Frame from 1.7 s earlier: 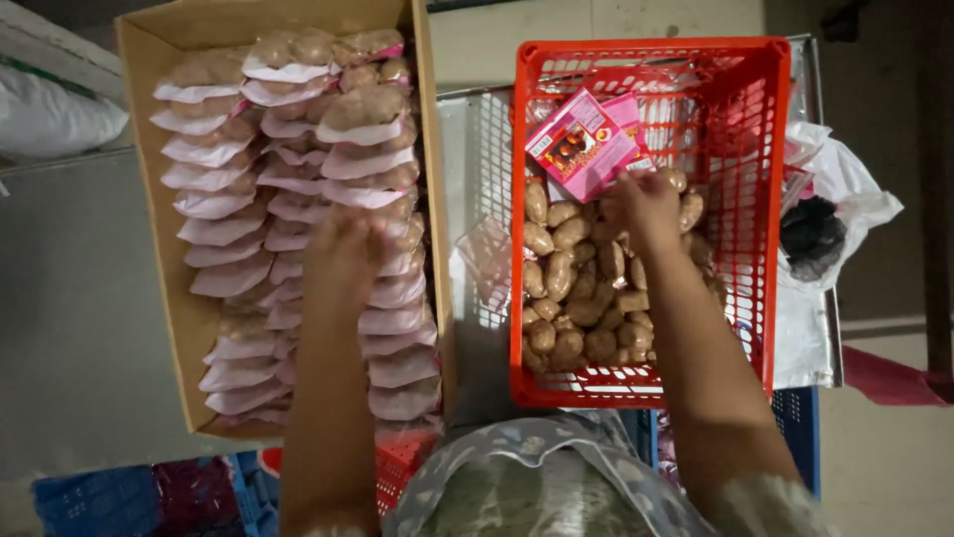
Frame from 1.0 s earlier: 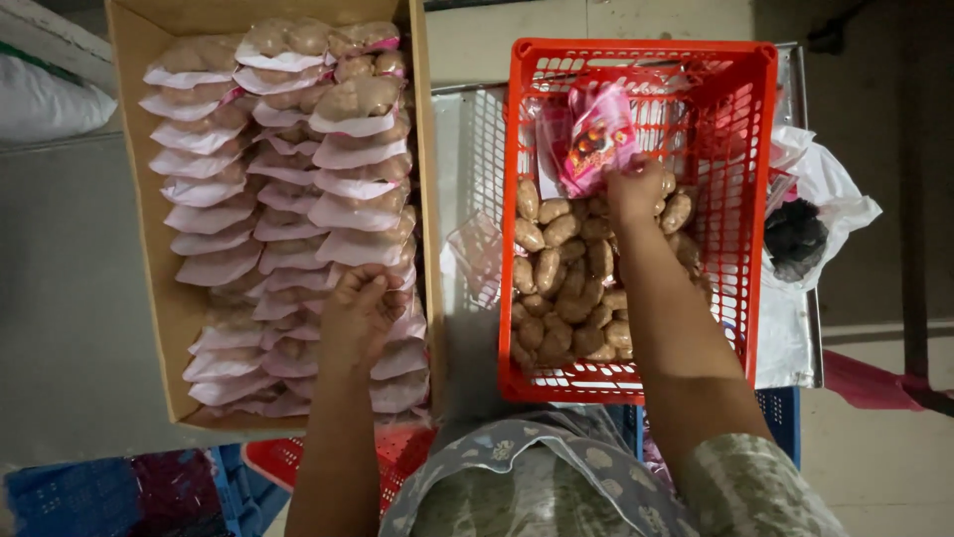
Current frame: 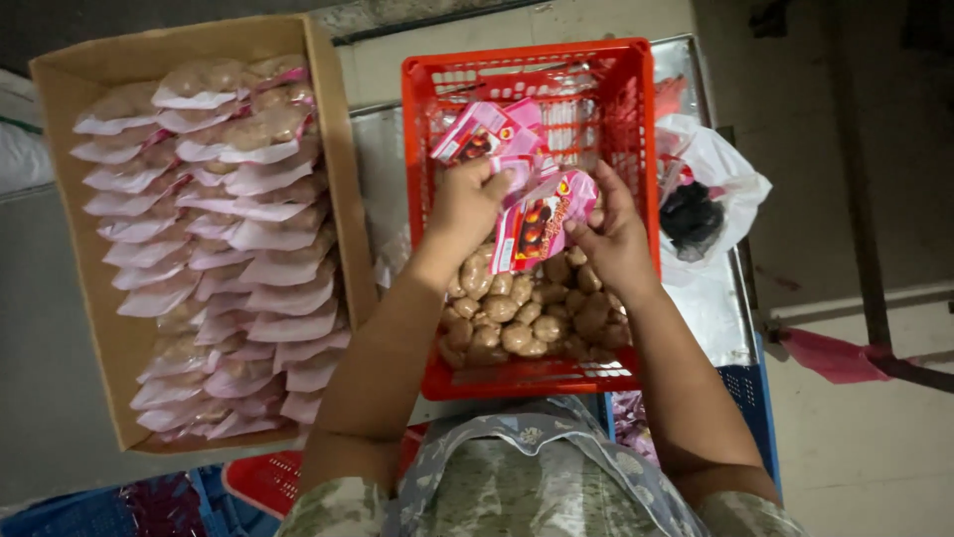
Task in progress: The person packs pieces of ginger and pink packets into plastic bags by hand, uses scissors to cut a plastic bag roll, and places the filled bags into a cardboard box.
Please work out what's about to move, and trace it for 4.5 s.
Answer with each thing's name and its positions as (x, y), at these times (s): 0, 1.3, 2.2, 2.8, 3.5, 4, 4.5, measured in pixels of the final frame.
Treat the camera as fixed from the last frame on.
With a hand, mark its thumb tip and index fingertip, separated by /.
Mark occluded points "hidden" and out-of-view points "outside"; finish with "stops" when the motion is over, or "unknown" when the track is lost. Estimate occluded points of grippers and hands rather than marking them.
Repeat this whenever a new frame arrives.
pink printed plastic bag: (543, 218) (602, 223) (618, 238) (602, 260) (613, 260) (637, 242) (657, 238)
bunch of wrapped brown ginger pieces: hidden hidden hidden hidden (493, 257) (539, 259) (505, 228)
left hand: (512, 178)/(514, 190) (588, 232)/(572, 201) (634, 262)/(612, 218) (510, 285)/(505, 282) (506, 261)/(480, 239) (563, 287)/(544, 220) (524, 241)/(495, 192)
right hand: (569, 221)/(604, 166) (617, 217)/(620, 225) (632, 225)/(624, 202) (638, 235)/(624, 223) (655, 235)/(642, 228) (692, 221)/(677, 209) (709, 220)/(697, 207)

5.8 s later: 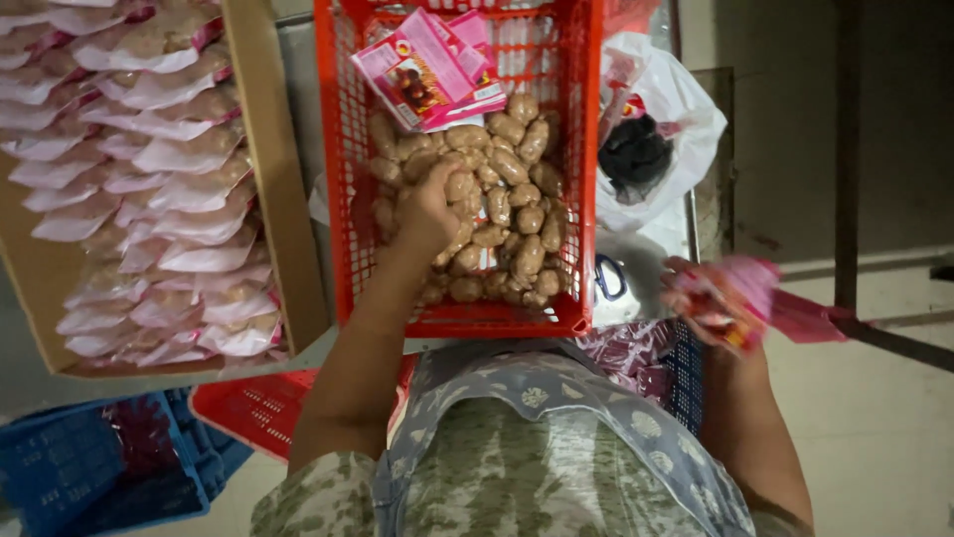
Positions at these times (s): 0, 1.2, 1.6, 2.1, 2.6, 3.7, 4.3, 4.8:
pink printed plastic bag: (723, 301) (739, 361) (639, 348) (553, 325) (515, 293) (553, 281) (536, 300) (524, 304)
blue-handled scissors: (607, 268) hidden (571, 245) (483, 280) (419, 264) (488, 299) (510, 291) (505, 293)
bunch of wrapped brown ginger pieces: (462, 191) (440, 213) hidden hidden hidden hidden hidden hidden
left hand: (466, 203)/(460, 166) (434, 205)/(445, 203) (559, 279)/(561, 248) (516, 354)/(521, 292) (440, 272)/(442, 260) (492, 310)/(504, 308) (518, 312)/(522, 312) (519, 305)/(516, 319)
right hand: (708, 298)/(683, 281) (745, 347)/(738, 317) (605, 292)/(605, 288) (515, 305)/(515, 294) (510, 258)/(514, 258) (528, 236)/(528, 231) (521, 253)/(511, 242) (522, 260)/(519, 251)

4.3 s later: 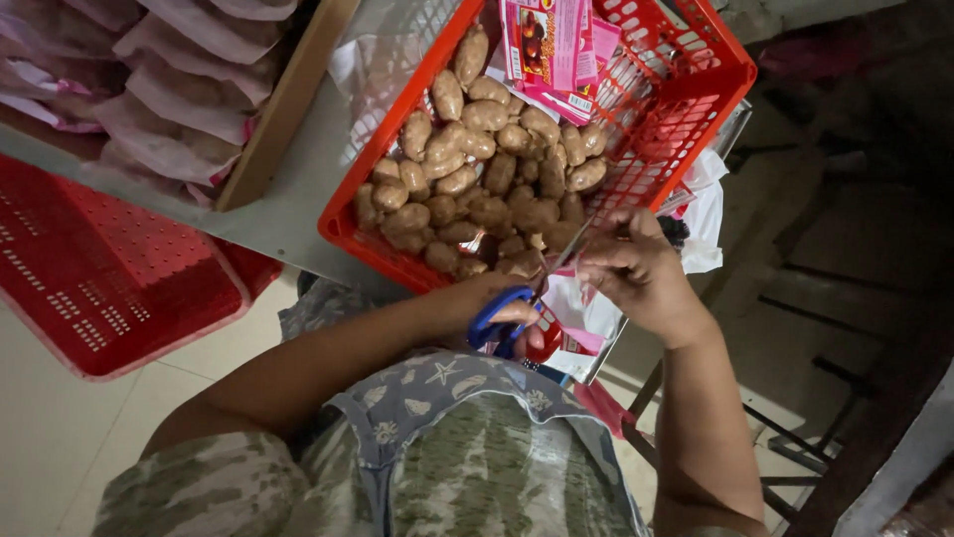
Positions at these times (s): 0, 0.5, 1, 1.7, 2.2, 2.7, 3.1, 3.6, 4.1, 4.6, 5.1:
pink printed plastic bag: (566, 321) (550, 317) (555, 315) (589, 349) (580, 361) (583, 369) (590, 360) (659, 355) (629, 347) (631, 327) (552, 228)
blue-handled scissors: (529, 294) (530, 295) (522, 281) (514, 227) (527, 226) (550, 213) (553, 201) (507, 140) (527, 129) stops
bunch of wrapped brown ginger pieces: hidden hidden hidden hidden hidden hidden hidden hidden (495, 209) (528, 216) (646, 261)
left hand: (539, 320)/(536, 320) (541, 313)/(526, 323) (524, 303)/(515, 300) (465, 241)/(452, 226) (473, 243)/(451, 228) (505, 231)/(492, 225) (506, 221)/(503, 205) (482, 192)/(487, 171) (491, 217)/(485, 194) (530, 217)/(527, 214) (624, 279)/(602, 282)
right hand: (580, 273)/(578, 257) (576, 278)/(577, 269) (582, 282)/(585, 275) (629, 330)/(628, 330) (619, 341)/(618, 341) (611, 346)/(610, 344) (623, 346)/(627, 338) (712, 352)/(714, 350) (681, 348)/(684, 336) (670, 318)/(684, 305) (597, 212)/(606, 193)

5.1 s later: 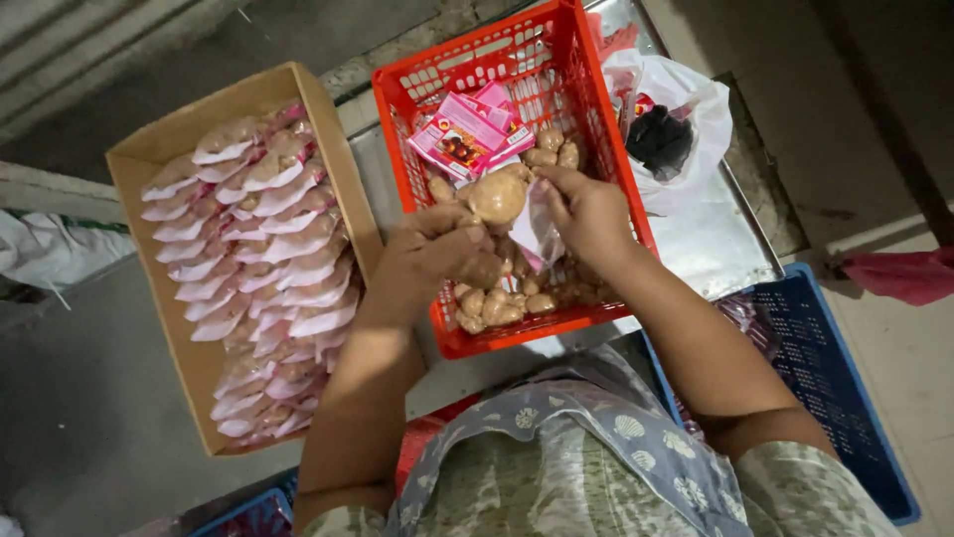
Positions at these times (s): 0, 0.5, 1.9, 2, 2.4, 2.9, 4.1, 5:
pink printed plastic bag: (537, 227) (517, 247) (475, 252) (476, 249) (473, 250) (481, 241) (489, 246) (489, 258)
bunch of wrapped brown ginger pieces: (492, 216) (508, 251) (478, 252) (479, 249) (476, 245) (476, 241) (482, 249) (498, 258)
left hand: (491, 235)/(487, 247) (500, 258)/(503, 272) (485, 270)/(477, 243) (486, 264)/(477, 238) (472, 255)/(460, 232) (464, 286)/(455, 228) (480, 259)/(468, 262) (452, 224)/(459, 217)
right hand: (546, 190)/(541, 175) (532, 188)/(518, 178) (513, 220)/(527, 172) (500, 251)/(511, 195) (468, 284)/(476, 244) (457, 263)/(469, 232) (504, 246)/(500, 249) (516, 243)/(485, 232)

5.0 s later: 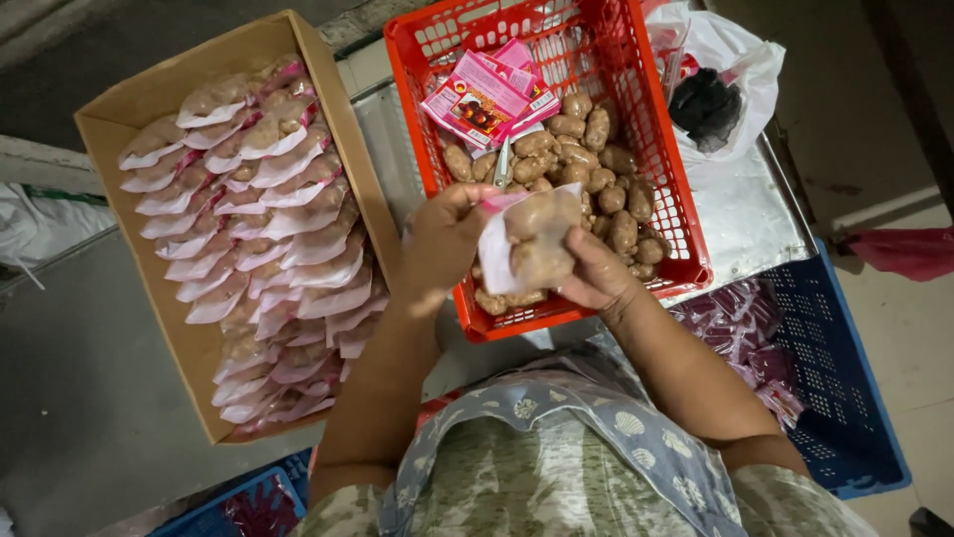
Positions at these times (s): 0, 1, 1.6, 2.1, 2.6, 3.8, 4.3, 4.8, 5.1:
pink printed plastic bag: (529, 239) (551, 233) (556, 215) (540, 229) (288, 147) (276, 104) (276, 104) (276, 104) hidden
pink printed plastic bag: (474, 101) (474, 101) (474, 101) (474, 101) (474, 101) (482, 98) (477, 110) (493, 190) (531, 193)
bunch of wrapped brown ginger pieces: (540, 239) (549, 237) (557, 218) (544, 231) (291, 147) (278, 103) (278, 103) (278, 103) hidden
left hand: (492, 201)/(498, 193) (520, 195)/(525, 197) (536, 187)/(533, 204) (504, 190)/(504, 201) (225, 116)/(235, 117) (329, 241)/(327, 240) (390, 216)/(388, 210) (486, 184)/(445, 169) (527, 185)/(487, 147)
right hand: (564, 223)/(525, 210) (577, 202)/(529, 201) (584, 161)/(543, 176) (562, 156)/(512, 195) (628, 176)/(628, 175) (495, 94)/(512, 88) (525, 97)/(529, 114) (507, 203)/(501, 184) (538, 181)/(538, 182)

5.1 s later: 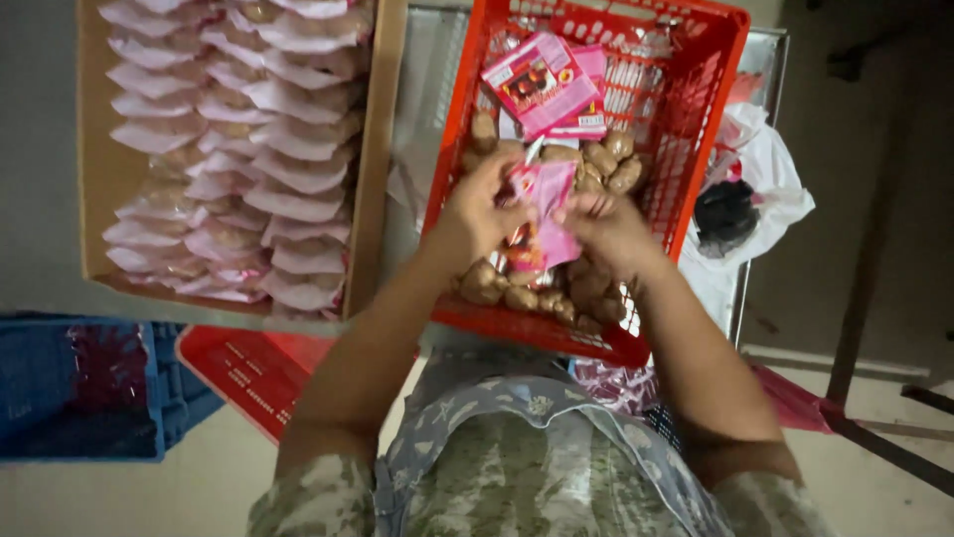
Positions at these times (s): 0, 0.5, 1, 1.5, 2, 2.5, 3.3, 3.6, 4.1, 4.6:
pink printed plastic bag: (540, 216) (640, 160) (685, 187) (659, 220) (606, 207) (654, 208) (712, 226) (698, 227) (648, 209) (628, 211)
bunch of wrapped brown ginger pieces: hidden hidden hidden hidden hidden (560, 253) (545, 251) (526, 217) (625, 236) (602, 259)
left hand: (541, 207)/(523, 148) (648, 180)/(635, 170) (698, 204)/(673, 173) (654, 230)/(656, 193) (584, 221)/(588, 189) (577, 224)/(572, 219) (545, 254)/(539, 250) (507, 224)/(505, 189) (615, 285)/(639, 195) (607, 279)/(608, 239)
right hand: (552, 208)/(551, 208) (653, 154)/(658, 163) (707, 176)/(707, 170) (660, 188)/(670, 172) (600, 205)/(610, 176) (699, 203)/(691, 185) (756, 235)/(749, 217) (741, 229)/(731, 213) (675, 198)/(668, 188) (654, 204)/(636, 214)

